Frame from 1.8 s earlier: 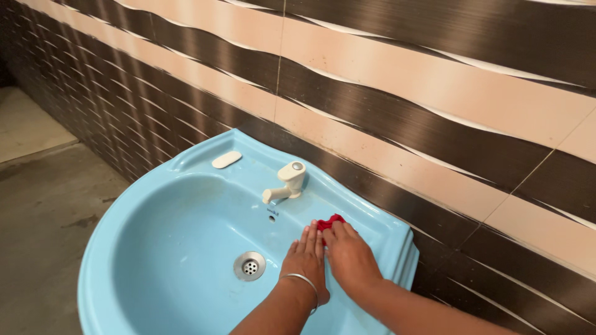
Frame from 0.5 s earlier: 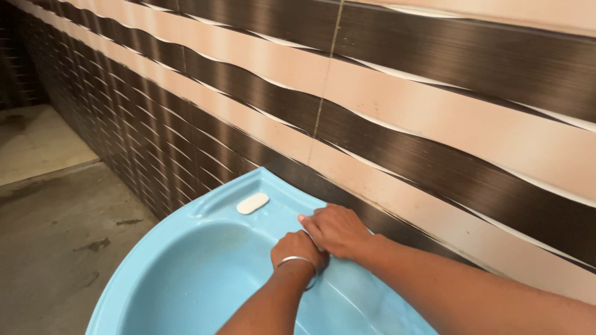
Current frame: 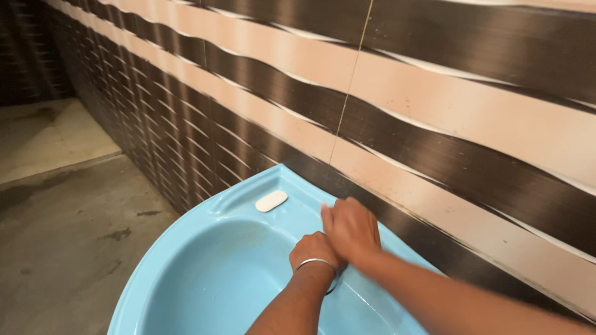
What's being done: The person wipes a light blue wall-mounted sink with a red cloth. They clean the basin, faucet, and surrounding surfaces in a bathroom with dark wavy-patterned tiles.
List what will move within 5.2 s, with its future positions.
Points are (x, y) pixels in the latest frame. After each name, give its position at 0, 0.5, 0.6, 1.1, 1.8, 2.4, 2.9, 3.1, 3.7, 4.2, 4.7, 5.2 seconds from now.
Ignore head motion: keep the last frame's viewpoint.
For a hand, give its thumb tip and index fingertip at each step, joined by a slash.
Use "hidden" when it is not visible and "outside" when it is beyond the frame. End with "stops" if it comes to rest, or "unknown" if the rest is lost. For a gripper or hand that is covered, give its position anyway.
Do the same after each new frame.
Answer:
red cloth: hidden (356, 228) (354, 227) (349, 220) (344, 214) (353, 207) (327, 239) (329, 237) (334, 228) (377, 244) (360, 258) (355, 270)
left hand: (340, 250)/(327, 253) (336, 250)/(330, 251) (335, 253)/(331, 253) (338, 262)/(330, 256) (343, 267)/(330, 257) (342, 265)/(332, 260) (333, 270)/(326, 272) (336, 266)/(335, 267) (347, 254)/(334, 265) (340, 275)/(326, 272) (341, 275)/(333, 270) (344, 265)/(336, 269)
right hand: (323, 213)/(335, 222) (342, 253)/(336, 233) (340, 255)/(334, 235) (314, 225)/(333, 235) (360, 206)/(345, 212) (347, 212)/(354, 193) (330, 252)/(322, 239) (320, 235)/(333, 240) (341, 242)/(335, 227) (381, 245)/(382, 236) (360, 251)/(359, 243) (350, 271)/(356, 263)

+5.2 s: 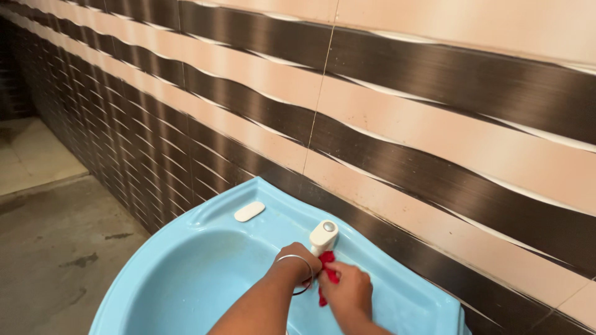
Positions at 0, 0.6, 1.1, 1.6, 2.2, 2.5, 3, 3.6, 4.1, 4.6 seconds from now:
red cloth: (327, 272) (257, 238) (300, 247) (302, 240) (304, 231) (303, 202) (327, 219) (328, 230) (333, 238) (329, 223)
left hand: (317, 269)/(310, 273) (266, 225)/(272, 229) (297, 256)/(305, 252) (295, 232)/(296, 228) (296, 233)/(295, 234) (294, 193)/(299, 197) (316, 217)/(319, 220) (307, 204)/(310, 220) stops
right hand: (322, 273)/(328, 266) (268, 241)/(270, 238) (303, 224)/(307, 240) (302, 226)/(311, 239) (302, 232)/(304, 216) (308, 214)/(313, 189) (325, 233)/(326, 226) (320, 217)/(322, 223) (323, 245)/(320, 235) (320, 228)/(318, 224)

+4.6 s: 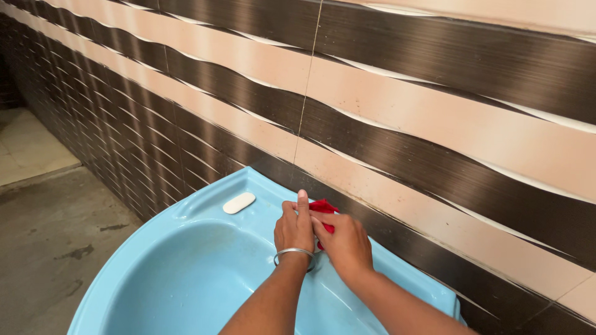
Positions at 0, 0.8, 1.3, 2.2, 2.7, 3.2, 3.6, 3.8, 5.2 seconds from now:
red cloth: (322, 212) (319, 215) (318, 217) (326, 235) (331, 244) (274, 211) (266, 216) (254, 218) (263, 233)
left hand: (302, 193)/(302, 212) (301, 197)/(302, 214) (296, 197)/(300, 214) (297, 218)/(306, 227) (306, 240)/(303, 238) (259, 211)/(262, 204) (250, 211)/(251, 201) (262, 241)/(266, 213) (279, 278)/(280, 240)
right hand: (312, 218)/(310, 213) (322, 208)/(334, 226) (314, 236)/(314, 215) (321, 201)/(330, 218) (330, 210)/(333, 234) (269, 222)/(263, 195) (279, 216)/(270, 207) (284, 229)/(276, 227) (283, 251)/(284, 250)

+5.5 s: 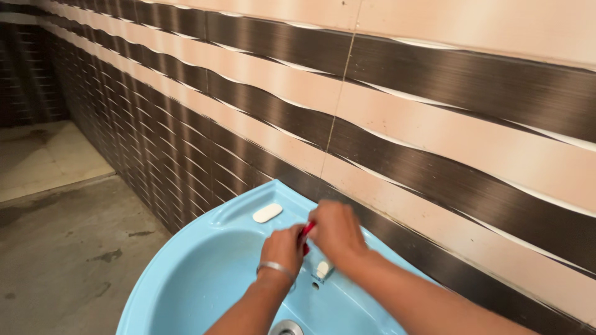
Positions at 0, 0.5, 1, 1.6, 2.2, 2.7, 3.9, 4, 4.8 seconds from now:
red cloth: (306, 235) (348, 224) (353, 238) (358, 246) (354, 188) (345, 232) (322, 252) (325, 259) (340, 227)
left hand: (304, 239)/(308, 231) (328, 240)/(331, 238) (324, 242)/(326, 240) (325, 244)/(324, 240) (330, 164)/(335, 169) (314, 215)/(325, 218) (290, 239)/(293, 233) (292, 238)/(296, 234) (350, 263)/(354, 222)
right hand: (317, 231)/(315, 226) (359, 228)/(351, 224) (362, 231)/(351, 226) (366, 253)/(362, 254) (380, 186)/(379, 183) (365, 235)/(361, 235) (295, 227)/(317, 236) (295, 225)/(315, 237) (363, 248)/(356, 243)

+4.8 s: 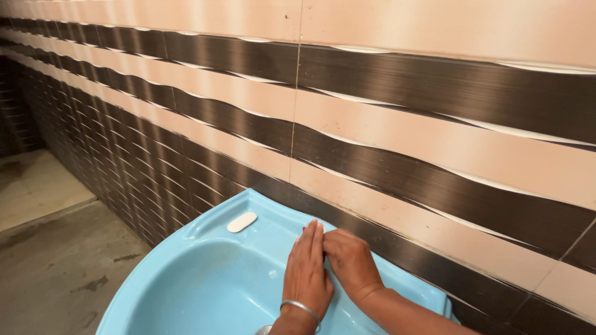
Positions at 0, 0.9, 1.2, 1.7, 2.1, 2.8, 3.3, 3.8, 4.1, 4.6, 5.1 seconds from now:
red cloth: (304, 229) (352, 275) (360, 292) (369, 304) (372, 316) (368, 325) outside outside outside outside outside
left hand: (317, 264)/(317, 222) (364, 312)/(351, 276) (375, 333)/(362, 295) outside/(372, 308) outside/(381, 327) outside/(376, 321) outside outside outside outside outside
right hand: (328, 247)/(321, 243) (366, 296)/(364, 290) (381, 311)/(382, 310) (390, 327)/(394, 323) (390, 332)/outside outside/(381, 330) outside outside outside outside outside

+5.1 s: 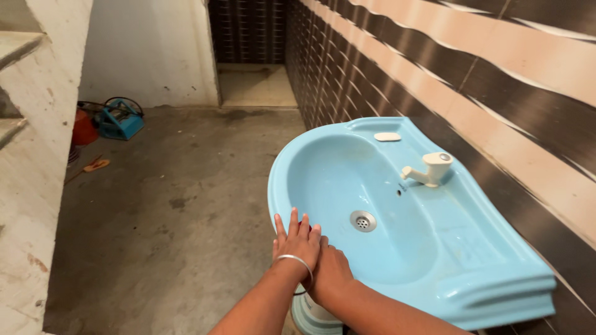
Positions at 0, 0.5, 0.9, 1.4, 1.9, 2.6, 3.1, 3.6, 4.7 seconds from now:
red cloth: (316, 207) (307, 174) (302, 153) (317, 138) (315, 135) (287, 160) (314, 145) (318, 123) (342, 110)
left hand: (317, 228)/(305, 214) (299, 184)/(301, 183) (301, 164)/(306, 163) (318, 141)/(317, 129) (324, 149)/(324, 141) (288, 156)/(285, 150) (305, 135)/(304, 140) (305, 102)/(311, 107) (328, 102)/(334, 99)
right hand: (303, 275)/(312, 252) (278, 208)/(293, 199) (276, 177)/(293, 174) (284, 153)/(293, 150) (285, 144)/(298, 127) (275, 165)/(287, 155) (329, 142)/(325, 140) (346, 123)/(341, 124) (353, 109)/(354, 106)

